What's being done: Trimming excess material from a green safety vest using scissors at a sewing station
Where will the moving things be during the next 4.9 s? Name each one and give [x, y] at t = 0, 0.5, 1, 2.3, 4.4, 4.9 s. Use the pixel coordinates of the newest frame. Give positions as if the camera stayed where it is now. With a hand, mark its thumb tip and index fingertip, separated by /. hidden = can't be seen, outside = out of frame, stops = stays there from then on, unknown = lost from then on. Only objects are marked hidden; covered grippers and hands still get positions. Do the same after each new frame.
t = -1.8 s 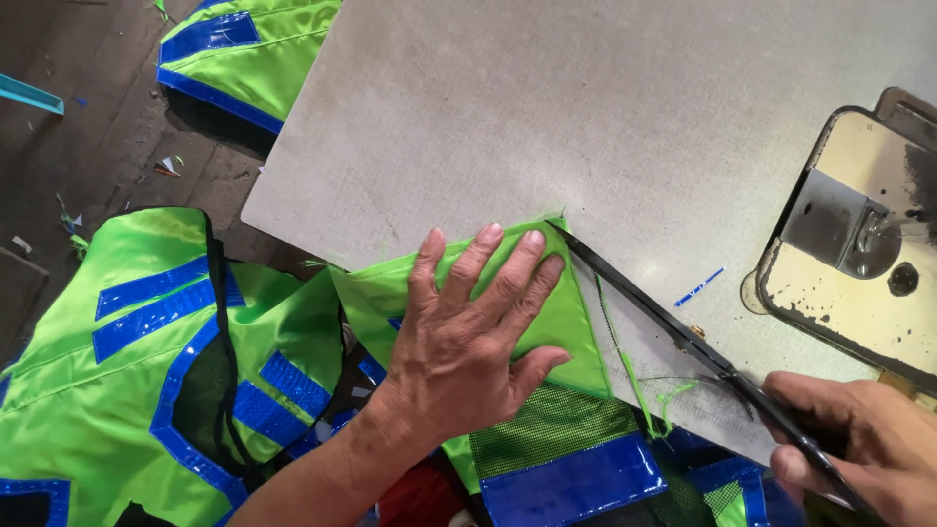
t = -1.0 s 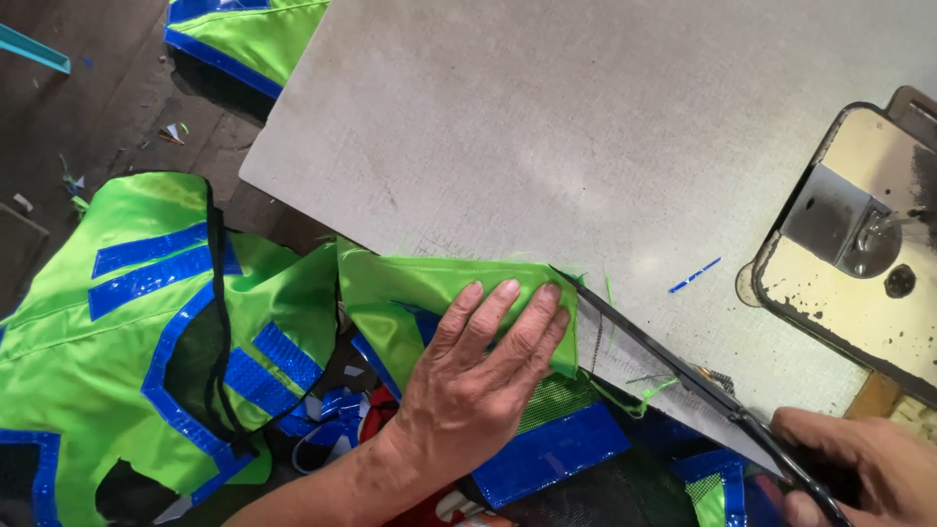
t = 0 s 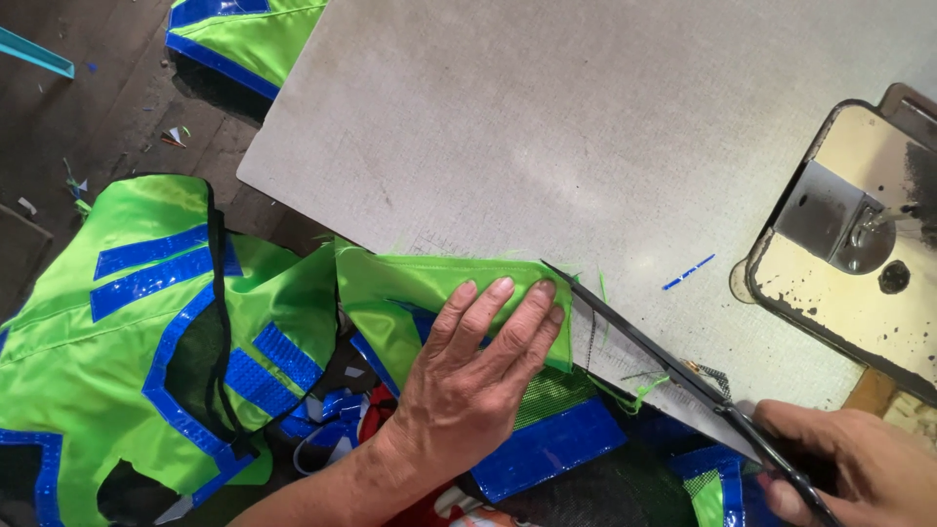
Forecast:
large black scissors: [717, 403] [733, 392] [735, 356] [725, 330] hidden hidden
green safety vest with blue reflective strips: [502, 381] [503, 380] [505, 379] [501, 373] [481, 343] [481, 343]
left hand: [514, 347]/[561, 313] [503, 348]/[559, 314] [510, 345]/[561, 314] [518, 348]/[561, 313] [678, 250]/[739, 193] [167, 13]/outside
right hand: [758, 490]/[764, 490] [777, 479]/[803, 476] [792, 463]/[835, 436] [781, 428]/[809, 407] unknown

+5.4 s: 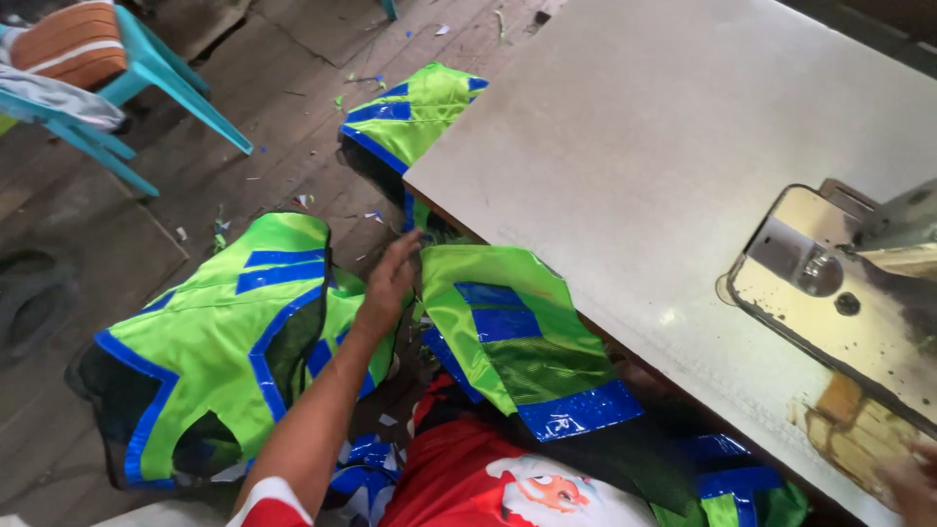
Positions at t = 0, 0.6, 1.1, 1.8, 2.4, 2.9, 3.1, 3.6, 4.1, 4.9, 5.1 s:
large black scissors: hidden hidden hidden outside outside outside outside outside outside [744, 441] [740, 436]
green safety vest with blue reflective strips: [520, 351] [533, 352] [591, 317] [567, 315] [571, 313] [585, 322] [588, 308] [572, 310] [567, 289] [565, 275] [562, 271]
left hand: [409, 261]/[416, 230] [445, 292]/[434, 214] [449, 248]/[445, 252] [534, 171]/[531, 150] [619, 297]/[626, 239] [619, 286]/[624, 232] [647, 346]/[651, 314] [647, 432]/[673, 365] [641, 368]/[662, 330] stops
right hand: [842, 441]/[867, 421] [573, 336]/[581, 328] [707, 365]/[710, 348] [653, 444]/[645, 441] [667, 453]/[665, 440] unknown

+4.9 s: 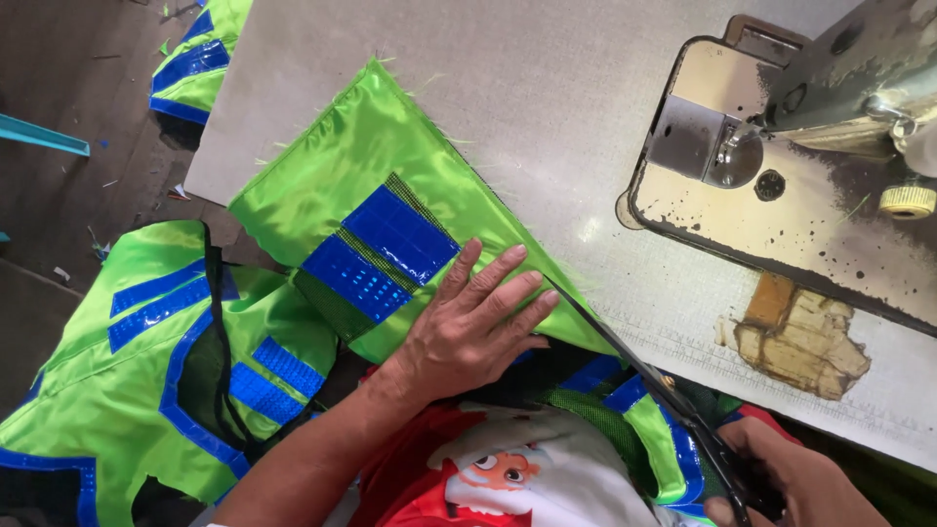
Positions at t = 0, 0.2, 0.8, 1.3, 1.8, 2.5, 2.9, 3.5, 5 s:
large black scissors: [669, 398] [665, 393] [658, 392] [636, 359] [620, 346] [607, 343] [600, 347] [584, 335] [564, 347]
green safety vest with blue reflective strips: [432, 256] [427, 253] [415, 245] [412, 244] [412, 244] [424, 252] [430, 263] [417, 259] [412, 279]
left hand: [554, 337]/[556, 299] [554, 338]/[555, 299] [546, 333]/[551, 299] [538, 326]/[549, 300] [536, 330]/[548, 302] [447, 200]/[407, 110] [465, 222]/[425, 119] [465, 226]/[422, 118] [477, 259]/[435, 146]
right hand: [684, 498]/[696, 465] [685, 498]/[691, 473] [692, 507]/[710, 487] [665, 467]/[684, 458] [647, 443]/[675, 447] [642, 439]/[667, 447] [635, 450]/[662, 451] [626, 436]/[648, 438] [602, 464]/[627, 461]

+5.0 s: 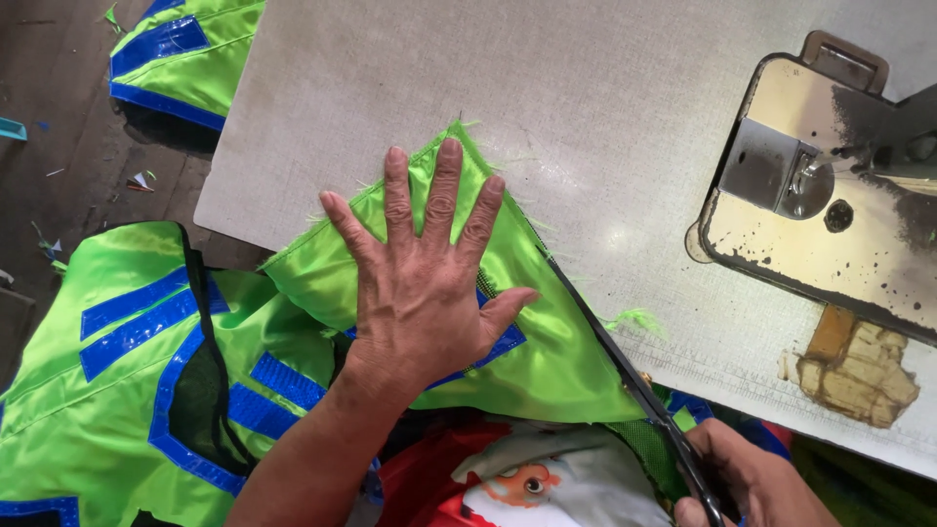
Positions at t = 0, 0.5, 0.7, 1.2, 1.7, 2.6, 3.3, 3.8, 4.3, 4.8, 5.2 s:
large black scissors: [641, 392] [634, 380] [632, 393] [628, 403] [621, 395] [616, 373] [621, 355] [633, 341] [639, 348] [666, 332] [667, 315]
green safety vest with blue reflective strips: [476, 322] [468, 320] [467, 335] [473, 355] [470, 349] [464, 347] [463, 348] [457, 349] stops
left hand: [542, 295]/[502, 173] [545, 300]/[501, 175] [547, 319]/[509, 192] [558, 348]/[509, 222] [555, 348]/[502, 219] [555, 353]/[502, 222] [549, 353]/[505, 226] [539, 362]/[514, 239] [514, 370]/[513, 260] [504, 387]/[515, 268] [498, 397]/[514, 279]
right hand: [665, 500]/[685, 492] [658, 487]/[678, 485] [653, 511]/[678, 496] [647, 511]/[668, 502] [640, 499]/[662, 488] [634, 476]/[654, 468] [648, 452]/[659, 449] [670, 443]/[679, 441] [670, 441]/[690, 442] [715, 424]/[743, 431] [720, 401]/[739, 389]

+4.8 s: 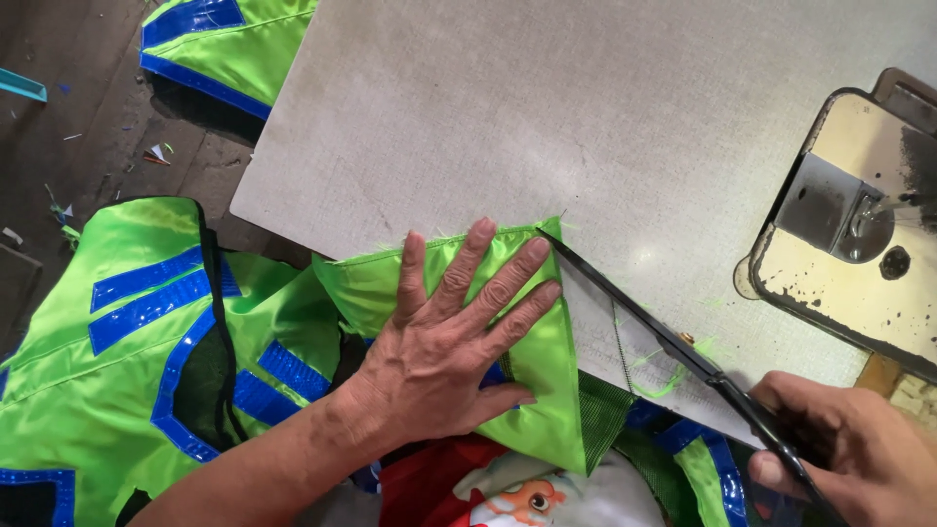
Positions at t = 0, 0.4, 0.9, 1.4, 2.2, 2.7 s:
large black scissors: [695, 360] [699, 343] [702, 322] [701, 310] [697, 307] [697, 302]
left hand: [531, 405]/[560, 286] [526, 415]/[559, 297] [517, 424]/[559, 306] [515, 426]/[557, 307] [507, 425]/[558, 311] [507, 426]/[559, 310]
right hand: [742, 460]/[770, 470] [750, 438]/[769, 427] [771, 417]/[803, 408] [769, 405]/[798, 391] [766, 398]/[799, 381] [766, 392]/[795, 373]

